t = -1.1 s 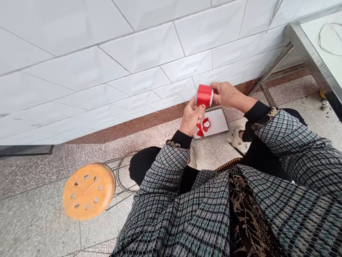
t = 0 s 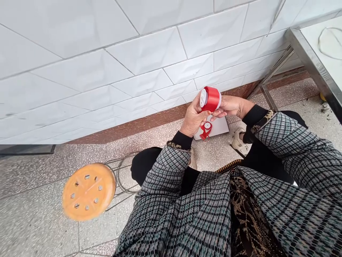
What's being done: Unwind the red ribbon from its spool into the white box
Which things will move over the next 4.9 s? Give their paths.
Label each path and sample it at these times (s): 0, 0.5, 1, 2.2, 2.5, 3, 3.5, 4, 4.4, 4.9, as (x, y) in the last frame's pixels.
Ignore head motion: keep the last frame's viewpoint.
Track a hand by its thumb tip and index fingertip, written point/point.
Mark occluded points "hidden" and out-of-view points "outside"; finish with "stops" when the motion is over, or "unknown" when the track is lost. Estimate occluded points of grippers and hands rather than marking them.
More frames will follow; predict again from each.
white spool of red ribbon: (211, 99) (210, 98) (213, 89) (207, 97) (215, 83) (213, 90) (211, 98) (210, 97) (218, 81) (215, 93)
left hand: (214, 110)/(205, 90) (213, 109)/(208, 93) (212, 102)/(210, 105) (211, 104)/(208, 103) (212, 103)/(207, 111) (213, 103)/(210, 107) (213, 111)/(205, 89) (213, 104)/(211, 98) (214, 106)/(213, 111) (214, 106)/(212, 112)
right hand: (202, 105)/(210, 110) (200, 105)/(210, 112) (218, 88)/(217, 89) (211, 95)/(211, 97) (218, 85)/(218, 92) (204, 93)/(215, 101) (201, 105)/(212, 111) (213, 96)/(212, 96) (212, 85)/(218, 92) (200, 100)/(214, 105)

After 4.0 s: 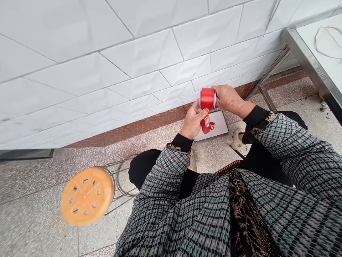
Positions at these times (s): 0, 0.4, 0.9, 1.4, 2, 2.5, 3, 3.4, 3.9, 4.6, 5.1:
white spool of red ribbon: (208, 99) (215, 83) (212, 94) (208, 101) (212, 94) (214, 92) (212, 96) (210, 101) (209, 99) stops
left hand: (211, 106)/(209, 100) (212, 107)/(211, 113) (212, 108)/(210, 113) (213, 112)/(207, 100) (212, 106)/(211, 114) (217, 110)/(215, 118) (215, 108)/(210, 110) (213, 114)/(205, 92) (213, 108)/(210, 98) (213, 110)/(206, 94) (211, 105)/(208, 99)
right hand: (211, 97)/(210, 97) (210, 86)/(215, 93) (198, 101)/(212, 106) (197, 110)/(211, 116) (216, 91)/(215, 92) (219, 93)/(215, 95) (201, 99)/(215, 105) (201, 106)/(214, 112) (209, 98)/(210, 98) (198, 110)/(211, 114) unknown

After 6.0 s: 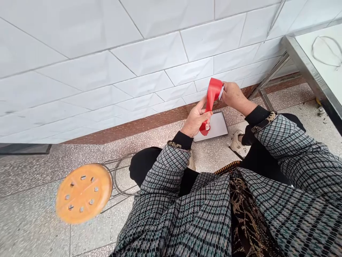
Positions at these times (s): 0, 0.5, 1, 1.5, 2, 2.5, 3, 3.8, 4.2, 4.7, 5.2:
white spool of red ribbon: (216, 89) (217, 89) (216, 89) (216, 91) (214, 95) (209, 101) (209, 99) (210, 101) (209, 99) (212, 97) (216, 91)
left hand: (216, 112)/(214, 97) (217, 115)/(216, 115) (208, 111)/(210, 113) (215, 109)/(214, 115) (215, 109)/(211, 113) (213, 112)/(209, 96) (212, 108)/(209, 103) (214, 114)/(210, 99) (212, 108)/(207, 109) (214, 106)/(212, 115) (216, 108)/(217, 116)
right hand: (219, 89)/(217, 93) (224, 84)/(220, 86) (221, 85)/(219, 88) (211, 96)/(217, 101) (202, 98)/(216, 105) (201, 108)/(210, 113) (210, 98)/(210, 100) (201, 109)/(213, 115) (210, 98)/(205, 94) (217, 94)/(215, 91) (205, 95)/(213, 100)

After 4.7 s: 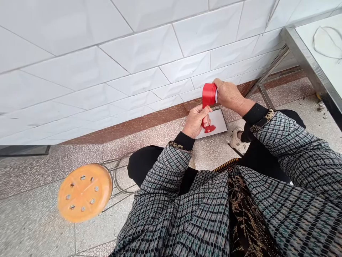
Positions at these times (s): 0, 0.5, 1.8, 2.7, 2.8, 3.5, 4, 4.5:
white spool of red ribbon: (210, 94) (213, 87) (211, 104) (213, 87) (214, 87) (209, 97) (208, 97) (213, 84)
right hand: (215, 91)/(213, 87) (203, 92)/(211, 97) (203, 114)/(213, 114) (217, 84)/(216, 83) (217, 84)/(216, 84) (198, 105)/(211, 108) (212, 93)/(210, 91) (211, 83)/(212, 90)

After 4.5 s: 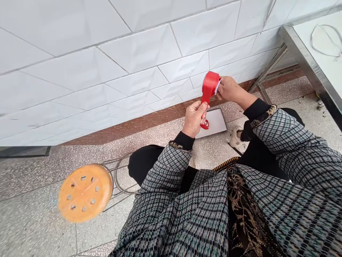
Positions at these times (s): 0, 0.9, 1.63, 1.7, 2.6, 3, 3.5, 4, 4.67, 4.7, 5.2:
white spool of red ribbon: (212, 83) (206, 95) (212, 81) (212, 81) (207, 94) (204, 94) (214, 82) (214, 85) (208, 97) (208, 97) (214, 85)
left hand: (209, 99)/(207, 109) (209, 104)/(202, 88) (209, 98)/(207, 107) (209, 99)/(207, 107) (213, 104)/(203, 88) (206, 100)/(203, 101) (209, 97)/(210, 108) (212, 102)/(210, 110) (210, 101)/(208, 99) (210, 101)/(208, 100) (211, 100)/(209, 111)
right hand: (209, 82)/(210, 89) (196, 104)/(207, 111) (215, 81)/(215, 87) (212, 84)/(214, 92) (198, 103)/(210, 109) (206, 95)/(207, 98) (217, 81)/(217, 84) (201, 89)/(214, 96) (208, 96)/(210, 97) (210, 95)/(211, 95) (216, 86)/(217, 92)

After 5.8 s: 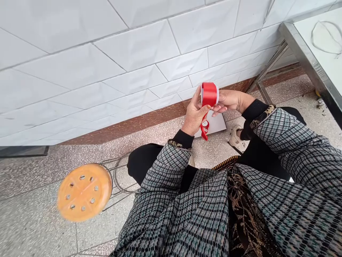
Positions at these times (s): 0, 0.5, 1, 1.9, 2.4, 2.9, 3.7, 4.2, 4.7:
white spool of red ribbon: (209, 94) (208, 91) (208, 95) (216, 76) (216, 75) (215, 79) (209, 96) (211, 93) (212, 89)
left hand: (214, 102)/(208, 90) (212, 100)/(206, 87) (213, 106)/(208, 95) (206, 96)/(210, 108) (206, 98)/(210, 104) (206, 99)/(208, 110) (211, 108)/(204, 88) (208, 100)/(208, 94) (206, 101)/(203, 111)
right hand: (199, 99)/(211, 106) (196, 95)/(208, 103) (197, 102)/(209, 109) (203, 78)/(212, 87) (206, 79)/(214, 85) unknown

